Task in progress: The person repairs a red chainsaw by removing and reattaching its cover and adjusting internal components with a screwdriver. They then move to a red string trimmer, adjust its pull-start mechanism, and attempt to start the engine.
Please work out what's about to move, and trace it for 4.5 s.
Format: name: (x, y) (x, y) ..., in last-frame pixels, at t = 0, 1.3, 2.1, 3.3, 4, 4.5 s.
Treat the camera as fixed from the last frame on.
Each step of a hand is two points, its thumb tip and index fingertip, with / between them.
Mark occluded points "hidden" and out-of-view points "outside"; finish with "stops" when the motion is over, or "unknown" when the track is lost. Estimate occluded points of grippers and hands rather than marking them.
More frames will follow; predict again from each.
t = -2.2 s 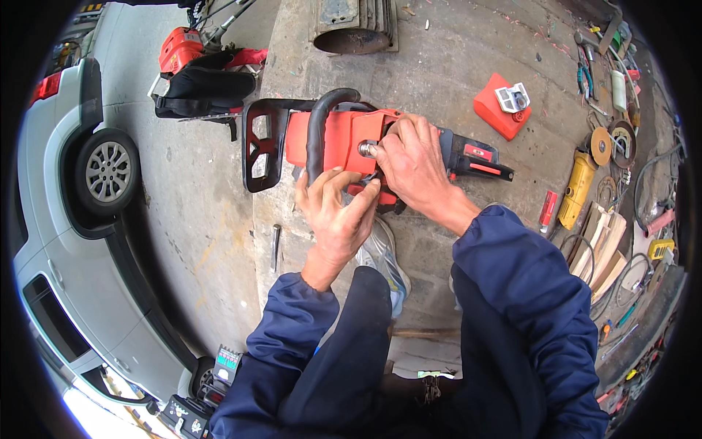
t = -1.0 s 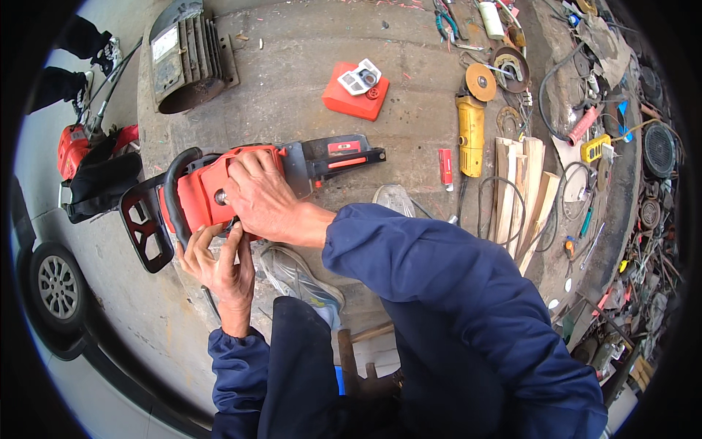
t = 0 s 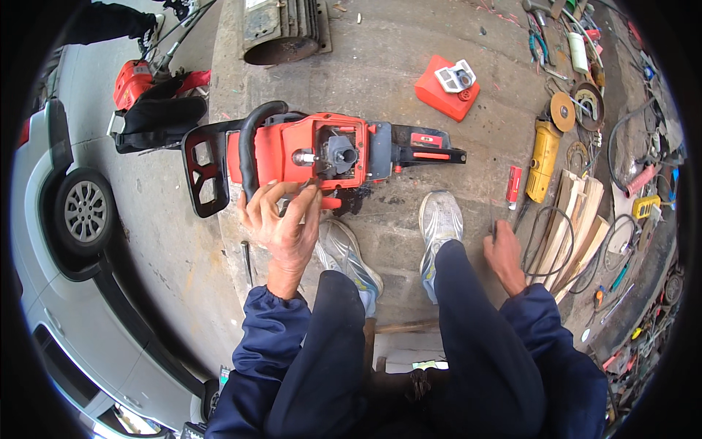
T-shaped socket wrench screwdriver: (495, 230) (291, 134) (293, 137) (295, 126) (320, 123) (321, 121)
right hand: (492, 234)/(496, 227) (315, 133)/(327, 132) (316, 131)/(333, 131) (308, 95)/(325, 110) (334, 85)/(341, 106) (334, 85)/(342, 109)

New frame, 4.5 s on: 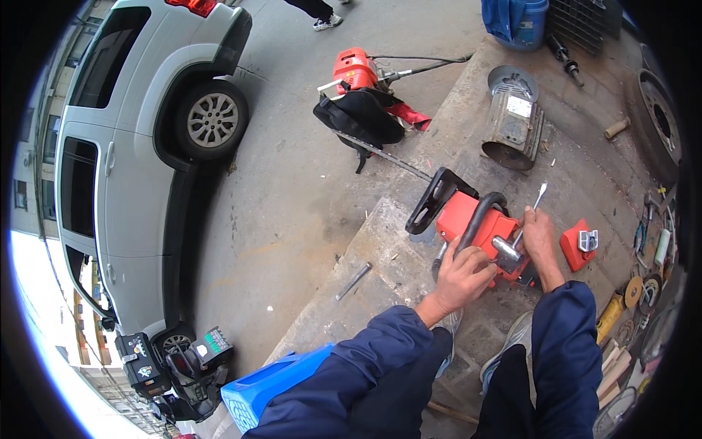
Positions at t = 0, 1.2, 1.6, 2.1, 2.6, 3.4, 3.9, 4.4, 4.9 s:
T-shaped socket wrench screwdriver: (523, 227) (521, 227) (559, 256) (558, 327) hidden hidden (547, 355) stops
black spark plug cap: hidden hidden hidden hidden (515, 252) (499, 244) stops
left hand: (492, 273)/(493, 266) (486, 271)/(491, 267) (486, 272)/(493, 266) (493, 270)/(512, 262) (501, 255)/(514, 244) (478, 222)/(470, 203) (475, 227)/(470, 209) (467, 221)/(460, 203) (466, 222)/(460, 203)
right hand: (529, 205)/(523, 224) (529, 185)/(529, 197) (567, 216)/(559, 229) (553, 322)/(558, 319) (507, 262)/(516, 248) (505, 258)/(512, 249) (504, 254)/(514, 244) (501, 249)/(511, 237) (571, 249)/(604, 241)

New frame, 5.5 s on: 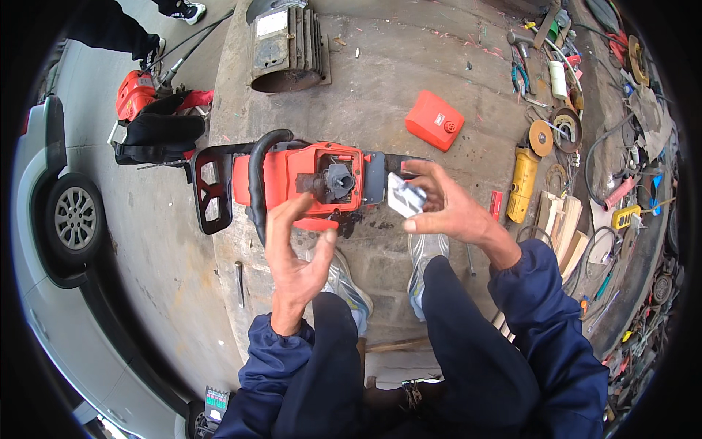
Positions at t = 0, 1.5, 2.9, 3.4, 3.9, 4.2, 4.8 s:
red chainsaw: (302, 178) (302, 178) (302, 178) (302, 178) (302, 178) (292, 178) (308, 164)
white air filter: (405, 198) (349, 184) (340, 183) (340, 182) (339, 182) (339, 182) (348, 179)
left hand: (326, 230)/(303, 199) (331, 200)/(331, 194) (319, 213)/(313, 201) (320, 210)/(314, 199) (309, 223)/(304, 209) (273, 205)/(251, 190) (292, 197)/(261, 183)
right hand: (409, 221)/(411, 168) (358, 216)/(364, 156) (351, 201)/(346, 157) (347, 202)/(347, 156) (358, 200)/(348, 150) (362, 198)/(351, 146) (377, 194)/(356, 144)

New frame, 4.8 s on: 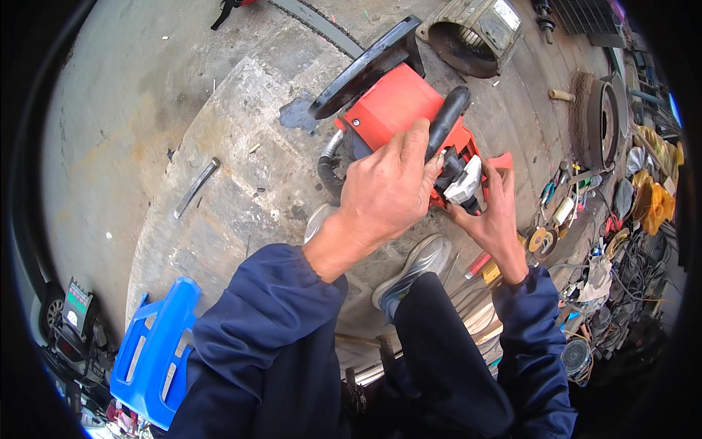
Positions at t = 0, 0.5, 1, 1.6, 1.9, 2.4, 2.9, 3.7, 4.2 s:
red plastic cover with knob: (500, 164) (500, 164) (500, 164) (500, 164) (494, 171) (523, 177) (468, 172) (449, 162) (469, 171)
left hand: (437, 161)/(421, 118) (436, 164)/(423, 119) (414, 152)/(406, 118) (389, 135)/(369, 108) (388, 136)/(369, 109) (404, 145)/(389, 115) (412, 149)/(398, 115) (424, 180)/(463, 150) (430, 188)/(463, 158)
right hand: (458, 206)/(483, 159) (455, 207)/(481, 157) (441, 203)/(472, 163) (495, 196)/(503, 191) (478, 190)/(508, 170) (502, 194)/(530, 171) (453, 208)/(483, 148) (431, 197)/(475, 144) (458, 206)/(489, 168)

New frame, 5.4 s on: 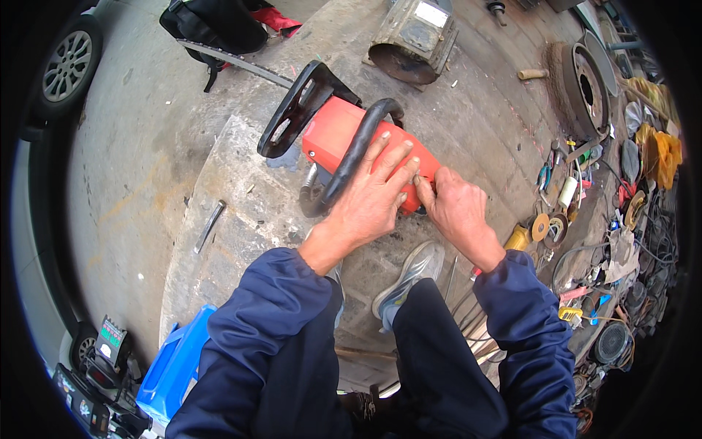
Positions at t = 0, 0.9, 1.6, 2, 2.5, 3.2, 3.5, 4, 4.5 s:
left hand: (398, 198)/(415, 163) (401, 198)/(417, 163) (407, 193)/(418, 163) (405, 195)/(417, 164) (400, 197)/(416, 163) (407, 204)/(420, 161) stops
right hand: (419, 182)/(440, 186) (419, 185)/(443, 189) (425, 186)/(442, 187) (424, 188)/(443, 187) (421, 187)/(442, 186) (428, 195)/(444, 196) (422, 190)/(439, 185) (417, 186)/(439, 187) (420, 192)/(441, 188)

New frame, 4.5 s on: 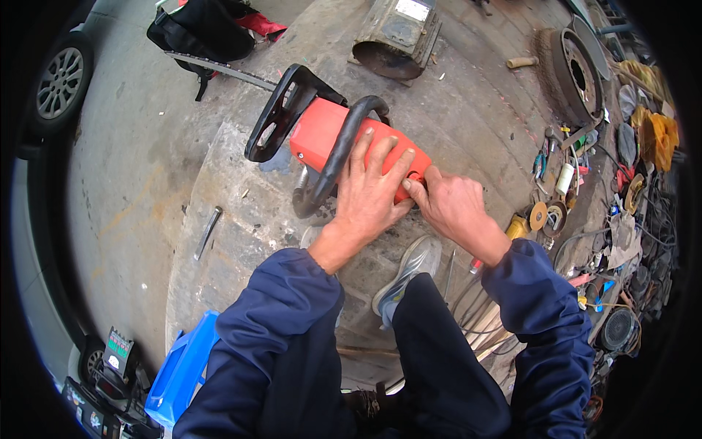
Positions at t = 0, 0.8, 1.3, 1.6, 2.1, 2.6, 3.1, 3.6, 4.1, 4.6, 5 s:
right hand: (410, 187)/(431, 182) (414, 186)/(431, 184) (413, 181)/(429, 177) (411, 183)/(428, 181) (416, 188)/(433, 185) (411, 181)/(430, 180) (417, 173)/(432, 176) (412, 182)/(428, 185) stops

